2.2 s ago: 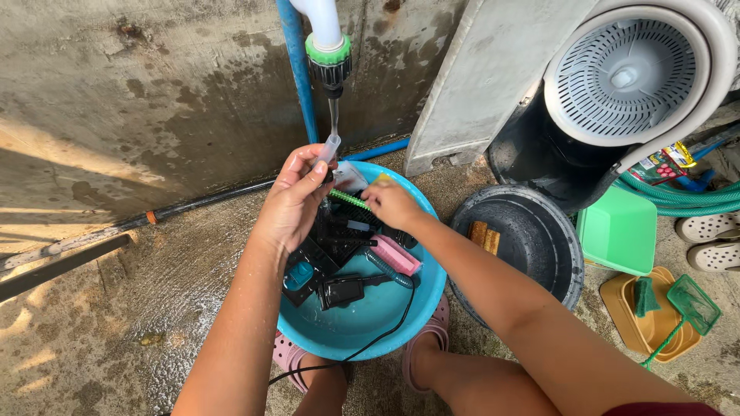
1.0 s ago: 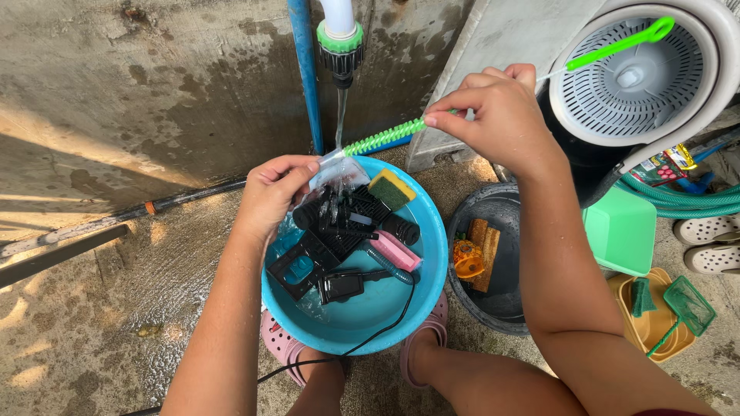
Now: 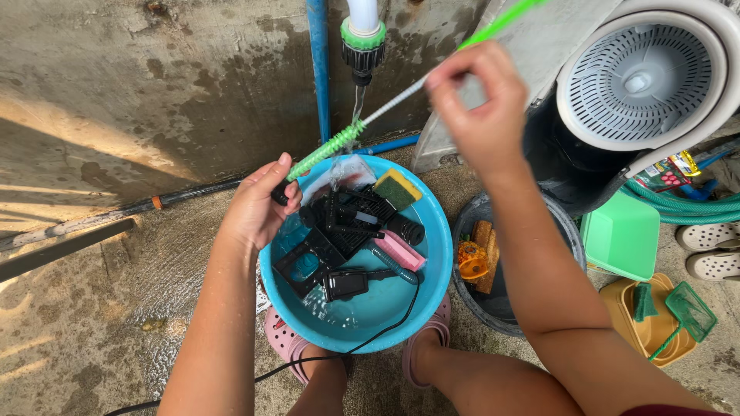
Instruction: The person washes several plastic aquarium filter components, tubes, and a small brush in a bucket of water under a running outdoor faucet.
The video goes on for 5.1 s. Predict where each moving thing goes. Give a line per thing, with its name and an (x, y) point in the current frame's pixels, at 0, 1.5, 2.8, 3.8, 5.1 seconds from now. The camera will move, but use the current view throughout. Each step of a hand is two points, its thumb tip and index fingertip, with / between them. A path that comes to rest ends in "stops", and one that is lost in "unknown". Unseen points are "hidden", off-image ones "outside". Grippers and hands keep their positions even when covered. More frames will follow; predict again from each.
green long-handled tube brush: (405, 95) (401, 69) (388, 149) (368, 169) (368, 169)
clear tube with black end: (293, 178) (349, 155) (344, 142) (311, 149) (361, 184)
left hand: (285, 154)/(289, 176) (370, 148)/(364, 164) (336, 130)/(345, 172) (327, 199)/(307, 198) (324, 169)/(323, 175)
right hand: (426, 86)/(436, 78) (427, 30)/(406, 91) (386, 158)/(382, 175) (319, 130)/(302, 157) (358, 199)/(362, 175)

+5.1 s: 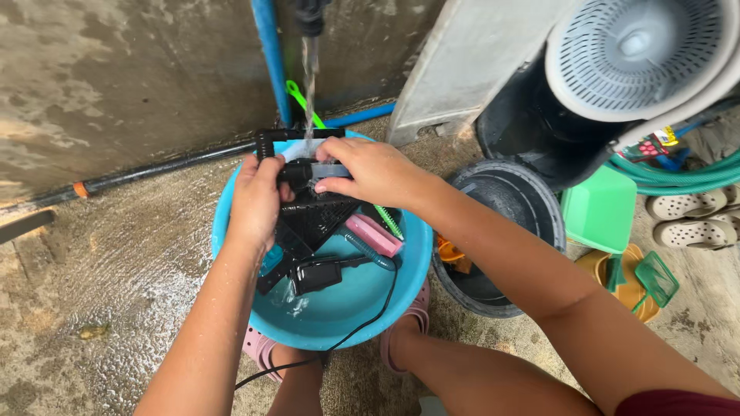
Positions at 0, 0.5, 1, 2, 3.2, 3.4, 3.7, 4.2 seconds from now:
clear tube with black end: (326, 171) (311, 185) (317, 188) (344, 221) hidden hidden hidden hidden
black ribbed filter pipe assembly: (277, 141) (282, 141) (283, 155) (293, 136) (224, 149) (223, 147) (250, 137) (309, 132)
left hand: (280, 153)/(281, 160) (290, 152)/(293, 159) (288, 158)/(281, 179) (307, 149)/(310, 149) (237, 143)/(219, 148) (237, 145)/(222, 155) (263, 132)/(250, 138) (319, 141)/(308, 134)
right hand: (323, 190)/(327, 160) (310, 188)/(335, 205) (307, 202)/(334, 197) (358, 189)/(352, 181) (275, 196)/(273, 180) (326, 189)/(329, 184) (306, 235)/(294, 191) (304, 220)/(309, 230)

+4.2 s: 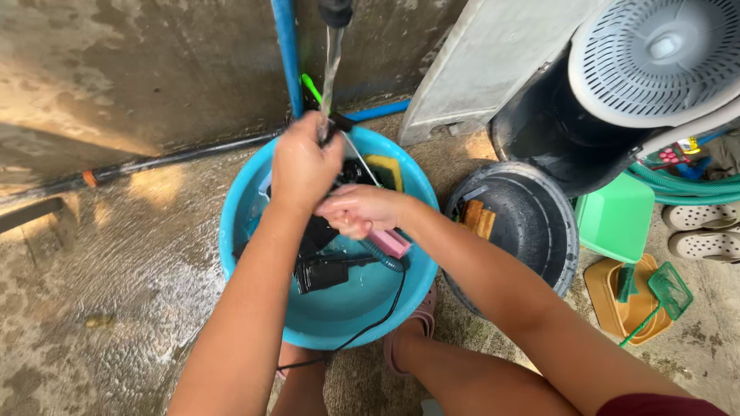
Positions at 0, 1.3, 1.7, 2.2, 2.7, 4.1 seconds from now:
black ribbed filter pipe assembly: (327, 125) (330, 149) (353, 161) (368, 139) (381, 146) (313, 124)
yellow and green sponge: (384, 172) (367, 126) (360, 102) (407, 94) (395, 102) (421, 113)
left hand: (337, 134)/(326, 127) (360, 166)/(345, 156) (380, 188)/(382, 156) (373, 178)/(360, 152) (385, 166)/(375, 152) (361, 130)/(354, 123)
right hand: (317, 215)/(322, 225) (352, 131)/(371, 72) (320, 88)/(349, 112) outside/(372, 62) (391, 22)/(381, 107) (431, 48)/(366, 76)

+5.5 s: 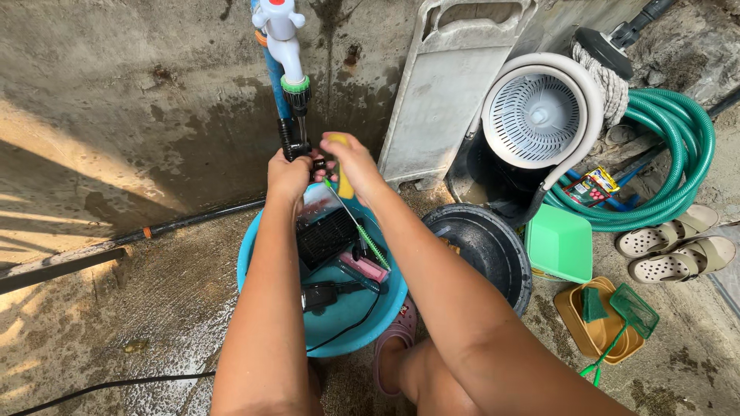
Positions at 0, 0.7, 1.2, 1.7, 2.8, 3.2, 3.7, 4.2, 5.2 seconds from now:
black ribbed filter pipe assembly: (295, 148) (308, 192) (282, 161) (282, 158) (275, 160) (281, 159) (277, 157) (287, 154) (285, 149)
yellow and green sponge: (341, 164) (299, 139) (328, 157) (321, 158) (328, 156) (331, 150) (335, 165) (344, 169) (332, 188)
left hand: (312, 157)/(314, 151) (321, 202)/(322, 200) (301, 170)/(309, 164) (306, 168)/(309, 162) (297, 164)/(307, 167) (302, 157)/(308, 157) (300, 153)/(300, 151) (310, 148)/(322, 146) (309, 137)/(311, 148)
right hand: (324, 142)/(322, 135) (272, 132)/(293, 160) (298, 155)/(298, 151) (313, 176)/(311, 161) (312, 169)/(306, 152) (310, 156)/(310, 143) (312, 164)/(314, 156) (320, 158)/(320, 163) (322, 152)/(321, 178)

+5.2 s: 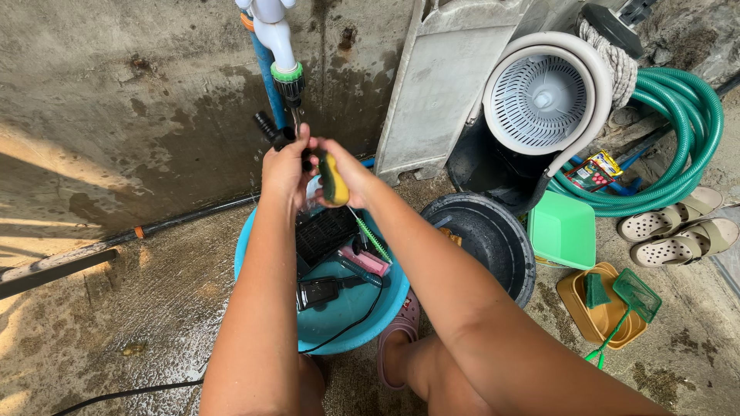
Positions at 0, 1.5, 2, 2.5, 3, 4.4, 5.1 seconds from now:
black ribbed filter pipe assembly: (281, 139) (309, 177) (300, 177) (307, 179) (268, 172) (281, 160) (295, 163)
yellow and green sponge: (332, 179) (326, 138) (324, 156) (302, 136) (312, 154) (318, 148) (320, 151)
left hand: (306, 125)/(308, 136) (307, 148)/(317, 182) (317, 174)/(290, 178) (322, 189)/(322, 191) (283, 159)/(291, 166) (298, 145)/(297, 153) (306, 144)/(311, 165)
right hand: (320, 141)/(320, 168) (304, 122)/(309, 143) (294, 138)/(312, 161) (272, 131)/(296, 154) (285, 142)/(286, 137) (313, 119)/(308, 136) (304, 131)/(311, 152)

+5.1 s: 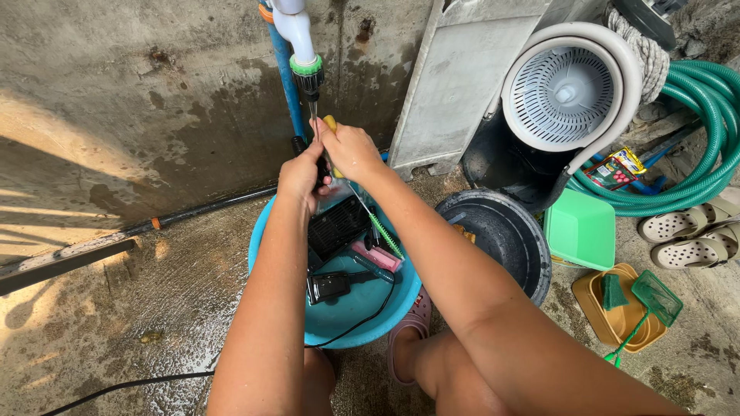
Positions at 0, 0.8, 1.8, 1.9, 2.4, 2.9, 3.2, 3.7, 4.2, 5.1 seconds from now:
black ribbed filter pipe assembly: (308, 155) (293, 155) (296, 159) (301, 158) (279, 165) (300, 162) (299, 155) (291, 172) (307, 170) (298, 143)
yellow and green sponge: (333, 143) (339, 143) (353, 145) (357, 148) (338, 169) (340, 127) (333, 149) (335, 151) (427, 221) (309, 122)
small black pipe fitting: hidden hidden (329, 149) (335, 148) (318, 157) (326, 148) (323, 147) (316, 146) (425, 238) (439, 223)
left hand: (319, 136)/(324, 157) (305, 138)/(308, 155) (319, 152)/(314, 154) (324, 155)/(322, 154) (287, 147)/(289, 155) (310, 148)/(325, 147) (308, 134)/(323, 131) (307, 165)/(304, 162) (319, 156)/(316, 157) (327, 150)/(304, 141)
right hand: (317, 123)/(324, 145) (310, 152)/(319, 142) (329, 144)/(332, 127) (336, 138)/(332, 128) (315, 163)/(310, 148) (315, 139)/(320, 132) (321, 169)/(314, 146) (311, 133)/(308, 132) (413, 232)/(412, 223) (290, 118)/(297, 122)

